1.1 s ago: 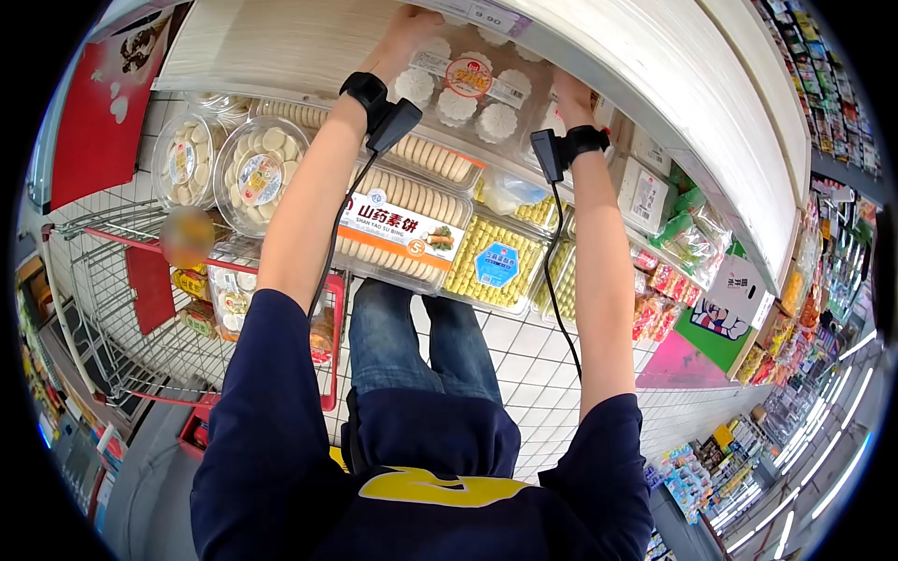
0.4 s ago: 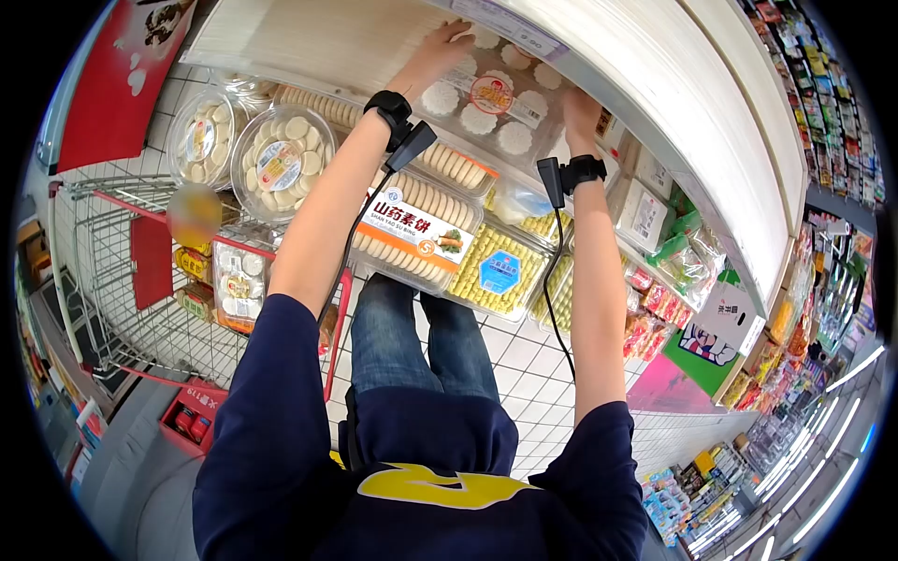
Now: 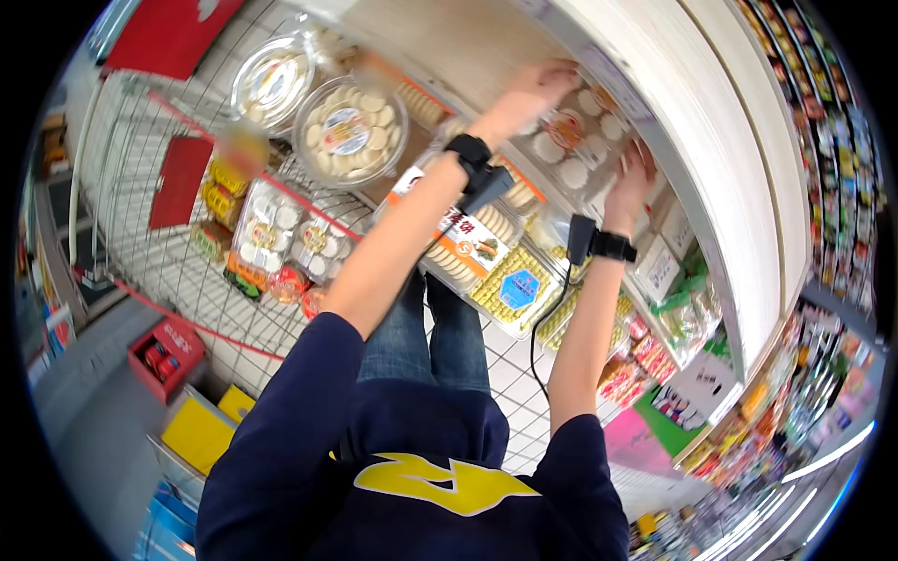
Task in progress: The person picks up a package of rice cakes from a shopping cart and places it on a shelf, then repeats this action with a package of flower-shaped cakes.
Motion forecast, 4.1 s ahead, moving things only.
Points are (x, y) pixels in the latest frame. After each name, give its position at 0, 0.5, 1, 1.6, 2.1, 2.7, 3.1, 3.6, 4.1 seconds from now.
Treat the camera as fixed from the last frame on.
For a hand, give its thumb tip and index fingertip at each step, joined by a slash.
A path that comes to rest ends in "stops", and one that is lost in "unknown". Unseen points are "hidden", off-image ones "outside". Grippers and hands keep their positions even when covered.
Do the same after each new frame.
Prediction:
clear package of flower-shaped cakes with gold label: (321, 247) (321, 247) (321, 247) (321, 247) (321, 247) (318, 240) (314, 240) (312, 238) (293, 250)
left hand: (573, 76)/(577, 67) (411, 102)/(418, 86) (248, 211)/(249, 191) (259, 298)/(259, 286) (285, 289)/(288, 281) (303, 272)/(307, 269) (296, 271)/(301, 267) (299, 274)/(304, 271) (281, 286)/(287, 279)
right hand: (633, 146)/(640, 135) (553, 156)/(558, 139) (358, 155)/(362, 134) (286, 233)/(283, 219) (312, 238)/(317, 224) (335, 229)/(343, 226) (334, 224)/(343, 222) (324, 219)/(337, 215) (303, 236)/(315, 225)

